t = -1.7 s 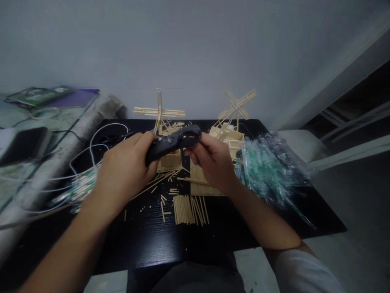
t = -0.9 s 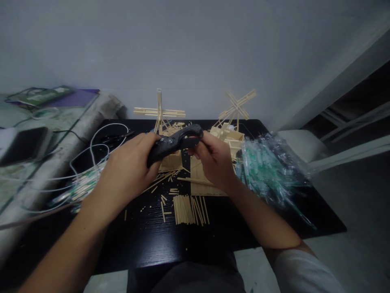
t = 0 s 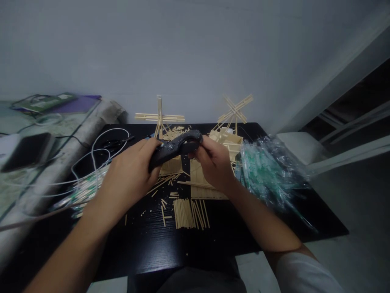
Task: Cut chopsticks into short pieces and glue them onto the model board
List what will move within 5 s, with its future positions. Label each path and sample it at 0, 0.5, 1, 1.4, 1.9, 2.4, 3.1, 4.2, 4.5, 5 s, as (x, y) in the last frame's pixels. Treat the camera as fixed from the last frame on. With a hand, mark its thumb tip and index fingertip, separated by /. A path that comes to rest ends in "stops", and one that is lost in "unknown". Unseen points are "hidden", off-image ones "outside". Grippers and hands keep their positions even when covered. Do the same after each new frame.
black cutting pliers: (172, 148) (162, 142) (145, 132) (108, 109) (113, 111) (89, 103) (85, 102) (143, 128) (127, 121) (134, 127)
single wooden chopstick: (200, 145) (186, 147) (179, 146) (156, 140) (157, 145) (151, 144) (149, 144) (170, 153) (174, 150) (176, 152)
narrow bundle of wooden chopsticks: (197, 185) (197, 185) (197, 185) (197, 185) (199, 185) (184, 167) (184, 167) (184, 164) (187, 162) (188, 162)
left hand: (155, 161)/(160, 153) (165, 153)/(163, 159) (162, 147)/(160, 155) (145, 137)/(142, 135) (142, 137)/(138, 138) (133, 134)/(130, 134) (127, 132)/(124, 133) (154, 142)/(153, 142) (151, 140)/(151, 135) (152, 141)/(154, 135)
right hand: (190, 143)/(191, 158) (187, 143)/(180, 146) (191, 135)/(194, 139) (172, 163)/(181, 166) (190, 178)/(186, 180) (177, 162)/(174, 164) (176, 158)/(166, 164) (175, 155)/(168, 156) (177, 151)/(169, 154) (178, 150)/(170, 156)

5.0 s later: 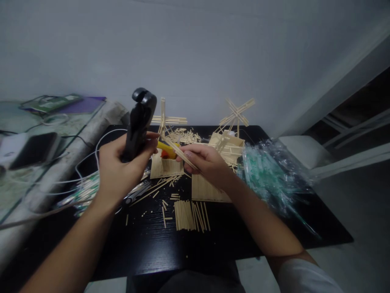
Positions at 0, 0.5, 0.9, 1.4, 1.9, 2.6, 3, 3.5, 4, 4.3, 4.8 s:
black cutting pliers: (138, 129) (153, 137) (154, 136) (150, 133) (159, 143) (169, 151) (170, 151) (171, 151) (172, 150) (175, 151) (176, 152)
single wooden chopstick: (178, 153) (182, 155) (182, 154) (198, 151) (194, 147) (196, 148) (196, 148) (197, 148) stops
narrow bundle of wooden chopsticks: (190, 163) (190, 162) (189, 162) (199, 155) (197, 151) (197, 150) (198, 151) (199, 150) (200, 148) (200, 151) (201, 151)
left hand: (155, 142)/(157, 136) (163, 149)/(169, 144) (166, 148)/(170, 144) (149, 146)/(151, 137) (154, 154)/(160, 144) (157, 163)/(171, 149) (158, 162)/(171, 153) (158, 162)/(166, 157) (161, 160)/(166, 153) (166, 161)/(167, 157) (166, 162)/(167, 159)
right hand: (180, 152)/(173, 158) (180, 151)/(176, 160) (180, 151)/(175, 155) (187, 143)/(178, 144) (187, 142)/(181, 149) (188, 144)/(190, 160) (188, 144)/(190, 159) (188, 144)/(191, 160) (185, 147)/(193, 156) (186, 144)/(203, 159) (189, 143)/(200, 157)

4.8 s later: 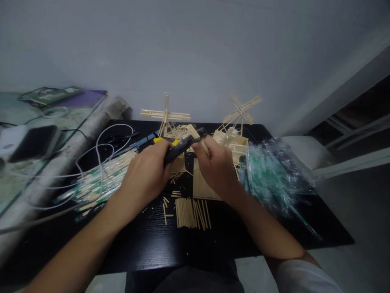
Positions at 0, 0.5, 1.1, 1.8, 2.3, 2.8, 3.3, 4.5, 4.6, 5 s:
black cutting pliers: (179, 149) (180, 148) (178, 147) (114, 104) (157, 136) (170, 135) (171, 143) (173, 146) stops
single wooden chopstick: (204, 146) (204, 146) (203, 146) (132, 91) (181, 127) (195, 135) (201, 142) (203, 146) (203, 146) (193, 139)
narrow bundle of wooden chopsticks: (206, 149) (206, 149) (204, 149) (201, 154) (202, 183) (206, 190) stops
left hand: (168, 159)/(170, 156) (165, 159)/(170, 154) (166, 157)/(169, 153) (126, 126)/(124, 123) (162, 141)/(146, 151) (163, 145)/(155, 151) (171, 148)/(151, 157) (175, 150)/(162, 156) (175, 150)/(163, 156) (174, 149)/(160, 157)
right hand: (193, 140)/(204, 155) (192, 141)/(203, 155) (189, 140)/(206, 159) (185, 146)/(200, 161) (192, 178)/(189, 177) (184, 161)/(183, 149) (196, 144)/(193, 147) (195, 147)/(199, 161) (194, 147)/(199, 162) (191, 150)/(192, 136)

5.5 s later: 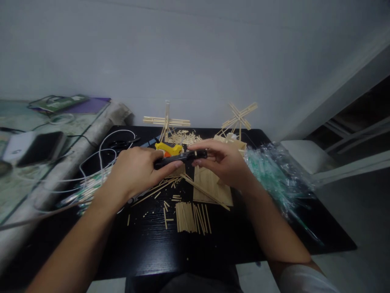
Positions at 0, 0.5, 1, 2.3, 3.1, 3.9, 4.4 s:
black cutting pliers: (177, 159) (162, 139) (174, 142) (174, 148) (152, 165) (136, 198) (144, 193)
single wooden chopstick: (196, 154) (191, 167) (186, 183) hidden hidden hidden hidden
left hand: (181, 162)/(160, 170) (173, 147)/(160, 158) (183, 162)/(176, 165) (169, 163)/(166, 165) (157, 177)/(151, 185) (136, 207)/(134, 205) (141, 201)/(139, 199)
right hand: (192, 162)/(185, 150) (188, 167)/(180, 151) (180, 172)/(174, 157) (185, 203)/(186, 206) (199, 193)/(198, 195) (211, 208)/(226, 222) (213, 210)/(226, 222)

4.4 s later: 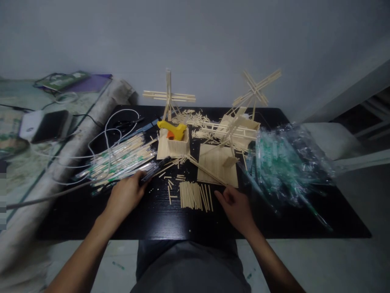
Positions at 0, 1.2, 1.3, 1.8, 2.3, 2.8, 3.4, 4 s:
black cutting pliers: (149, 172) (169, 201) (170, 201) (173, 201) (173, 200) (173, 200) (172, 203) hidden
left hand: (146, 178)/(144, 177) (167, 208)/(167, 202) (168, 209)/(169, 204) (168, 209)/(168, 208) (163, 210)/(163, 212) (170, 207)/(165, 212) (165, 209)/(163, 215) unknown
right hand: (216, 190)/(229, 202) (186, 196)/(181, 200) (187, 196)/(183, 203) (188, 195)/(190, 209) (186, 194)/(186, 204) (185, 196)/(188, 204) (184, 198)/(189, 207) (187, 203)/(189, 211)

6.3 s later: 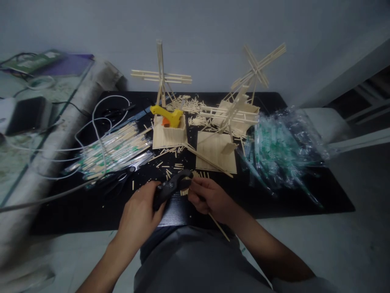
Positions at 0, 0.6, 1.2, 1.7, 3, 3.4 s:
black cutting pliers: (170, 187) (171, 188) (171, 188) (166, 187) (85, 179) (65, 180)
single wooden chopstick: (210, 214) (211, 214) (212, 216) (199, 214) (143, 175) (135, 175)
narrow bundle of wooden chopsticks: (209, 160) (209, 160) (209, 160) (209, 160) (201, 157) (196, 164)
left hand: (162, 194)/(162, 187) (160, 196)/(161, 194) (161, 196)/(161, 196) (180, 194)/(178, 208) (124, 174)/(120, 183) (118, 173)/(108, 183)
right hand: (186, 179)/(192, 192) (187, 181)/(187, 193) (185, 182)/(185, 194) (191, 175)/(191, 174) (205, 160)/(198, 155) (202, 167)/(194, 165)

